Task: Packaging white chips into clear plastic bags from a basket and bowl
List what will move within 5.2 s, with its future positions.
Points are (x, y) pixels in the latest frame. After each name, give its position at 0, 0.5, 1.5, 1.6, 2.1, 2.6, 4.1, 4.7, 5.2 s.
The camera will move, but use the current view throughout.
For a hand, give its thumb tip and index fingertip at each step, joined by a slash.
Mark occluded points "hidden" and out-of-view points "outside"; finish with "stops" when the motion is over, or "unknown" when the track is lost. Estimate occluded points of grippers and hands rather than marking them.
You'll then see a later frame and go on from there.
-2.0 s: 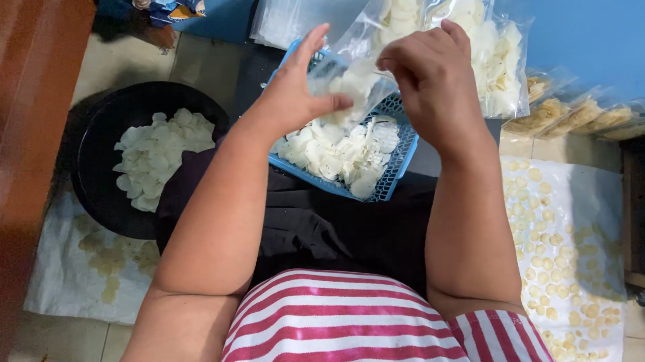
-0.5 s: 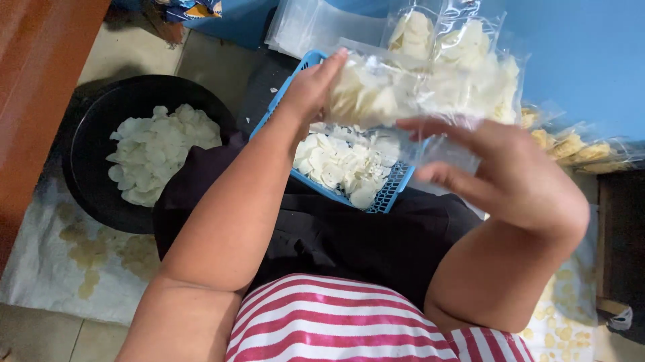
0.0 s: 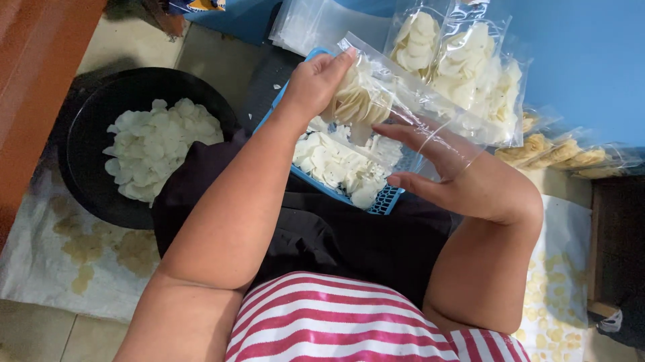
clear plastic bag of white chips: (388, 109) (387, 115) (385, 109) (385, 108) (388, 116) (383, 102) (334, 62) (326, 57) (332, 63)
left hand: (348, 56)/(341, 84) (352, 66)/(351, 82) (352, 64)/(355, 83) (351, 61)/(353, 81) (358, 69)/(356, 90) (350, 54)/(358, 78) (344, 81)/(320, 21) (339, 77)/(308, 15) (343, 84)/(312, 19)
right hand: (397, 185)/(379, 130) (406, 182)/(393, 111) (432, 173)/(417, 122) (432, 171)/(418, 130) (410, 184)/(398, 113) (422, 179)/(409, 119) (425, 84)/(423, 79) (361, 159)/(358, 150) (367, 142)/(366, 144)

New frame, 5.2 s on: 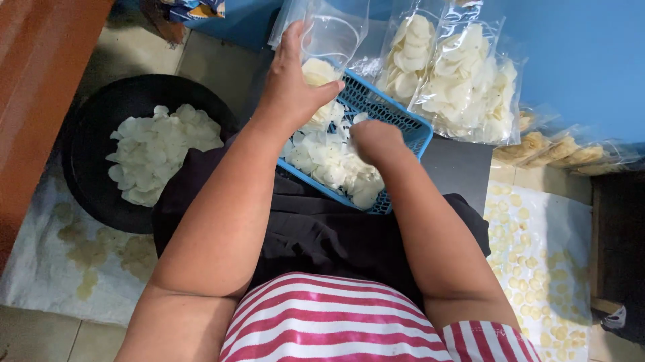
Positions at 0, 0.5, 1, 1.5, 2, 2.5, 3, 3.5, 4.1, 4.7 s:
clear plastic bag of white chips: (324, 65) (355, 85) (379, 91) (369, 91) (362, 113) (327, 98) (311, 57) (298, 58) (316, 89) (344, 97)
white chip: hidden (451, 49) (397, 89) hidden hidden hidden hidden hidden hidden hidden
left hand: (336, 86)/(303, 23) (357, 117)/(348, 49) (365, 124)/(375, 58) (363, 122)/(362, 52) (367, 83)/(351, 51) (304, 59)/(306, 59) (270, 28)/(269, 20) (261, 28)/(255, 21) (282, 50)/(280, 46) (320, 39)/(320, 37)
right hand: (363, 142)/(363, 145) (469, 58)/(475, 58) (412, 89)/(414, 85) (393, 97)/(395, 100) (383, 110)/(382, 109) (391, 71)/(395, 56) (303, 149)/(302, 111) (278, 168)/(279, 142) (302, 190)/(290, 172) (323, 188)/(311, 149)

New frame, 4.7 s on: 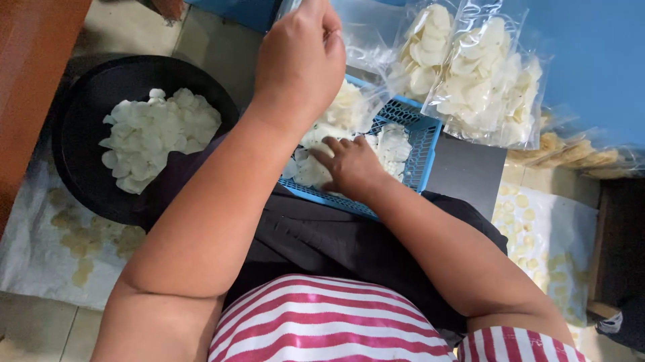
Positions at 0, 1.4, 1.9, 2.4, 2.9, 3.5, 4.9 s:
clear plastic bag of white chips: (353, 99) (341, 119) (343, 111) (340, 110) (338, 111) (339, 113) (340, 87)
white chip: hidden hidden hidden hidden (376, 133) (413, 77) hidden
left hand: (330, 35)/(330, 33) (325, 73)/(327, 82) (317, 66)/(323, 66) (319, 65)/(322, 63) (317, 64)/(321, 63) (318, 69)/(321, 75) (309, 46)/(317, 40)
right hand: (325, 187)/(314, 146) (392, 80)/(391, 61) (366, 164)/(379, 148) (393, 149)/(405, 142) (387, 143)/(391, 143) (425, 86)/(425, 63) (351, 171)/(341, 164)

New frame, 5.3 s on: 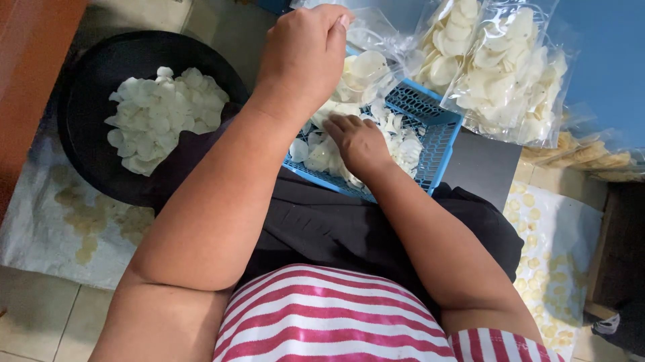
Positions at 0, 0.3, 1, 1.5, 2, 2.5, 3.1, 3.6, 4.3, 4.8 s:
clear plastic bag of white chips: (365, 72) (364, 71) (359, 84) (360, 106) (362, 110) (361, 113) (365, 110) (365, 100) (371, 106) (366, 110)
small bunch of white chips: hidden hidden (390, 138) (408, 74) (394, 65) hidden hidden hidden hidden hidden
speckled white chip: hidden hidden hidden hidden hidden hidden hidden hidden (439, 53) (376, 77)
left hand: (340, 24)/(346, 20) (339, 25)/(345, 19) (338, 31)/(342, 32) (347, 56)/(346, 58) (356, 58)/(347, 71) (353, 59)/(346, 69) (349, 57)/(342, 66) (347, 54)/(339, 69) (358, 61)/(343, 79) (362, 54)/(346, 77)
right hand: (338, 139)/(327, 120) (361, 141)/(363, 136) (390, 148)/(411, 146) (412, 77)/(425, 91) (401, 80)/(408, 62) (383, 86)/(371, 70) (443, 65)/(437, 58) (351, 159)/(371, 153) (452, 67)/(471, 55) (388, 87)/(383, 88)

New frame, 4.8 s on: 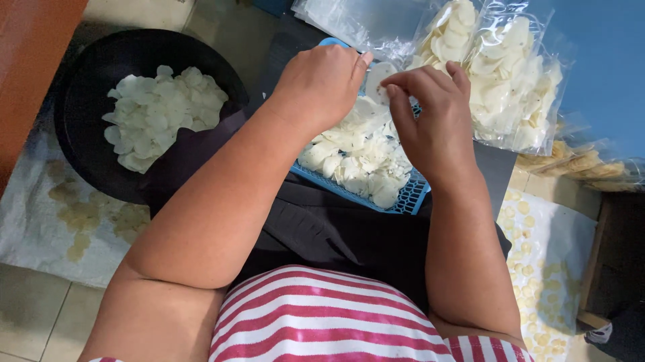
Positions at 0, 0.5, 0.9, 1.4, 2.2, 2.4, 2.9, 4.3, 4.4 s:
clear plastic bag of white chips: (368, 113) (372, 121) (374, 120) (379, 124) (437, 145) (442, 155) (442, 174) (450, 144) (445, 147)
left hand: (366, 57)/(349, 79) (377, 74)/(355, 102) (377, 76)/(357, 99) (383, 82)/(363, 107) (388, 206)/(442, 117) (396, 202)/(441, 150) (378, 219)/(483, 153) (387, 209)/(467, 117) (374, 206)/(465, 123)
right hand: (391, 90)/(386, 91) (364, 126)/(363, 107) (366, 130)/(367, 110) (370, 134)/(361, 125) (469, 174)/(483, 164) (504, 154)/(526, 153) (588, 140)/(559, 139) (533, 166)/(496, 142) (540, 148)/(505, 129)

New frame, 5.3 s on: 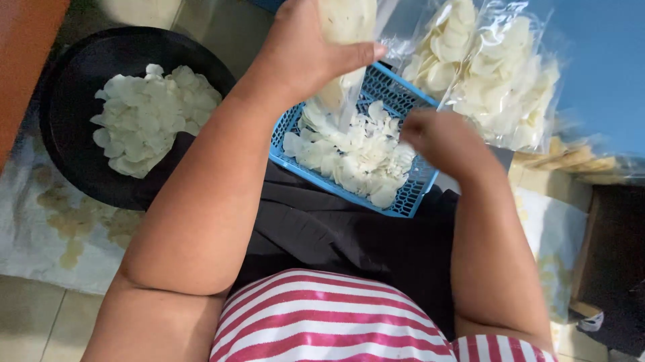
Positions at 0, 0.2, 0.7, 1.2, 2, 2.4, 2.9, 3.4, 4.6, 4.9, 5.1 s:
clear plastic bag of white chips: (348, 35) (344, 29) (366, 29) (381, 61) (392, 131) (381, 134) (373, 92) (353, 31) (362, 34) (361, 38) (361, 39)
white chip: hidden hidden hidden hidden hidden hidden hidden hidden hidden (358, 110) (374, 108)
left hand: (375, 52)/(351, 23) (369, 46)/outside (376, 69)/outside (371, 120)/(376, 31) (347, 166)/(379, 114) (339, 162)/(374, 105) (346, 128)/(371, 62) (356, 68)/outside (358, 74)/outside (356, 79)/outside (356, 80)/outside
right hand: (411, 139)/(406, 138) (385, 186)/(397, 162) (371, 173)/(369, 170) (501, 65)/(504, 62) (469, 125)/(467, 121) (445, 148)/(438, 139) (541, 60)/(527, 59) (353, 137)/(344, 120) (365, 121)/(360, 122) (372, 116)/(377, 120) (392, 118)/(393, 118)

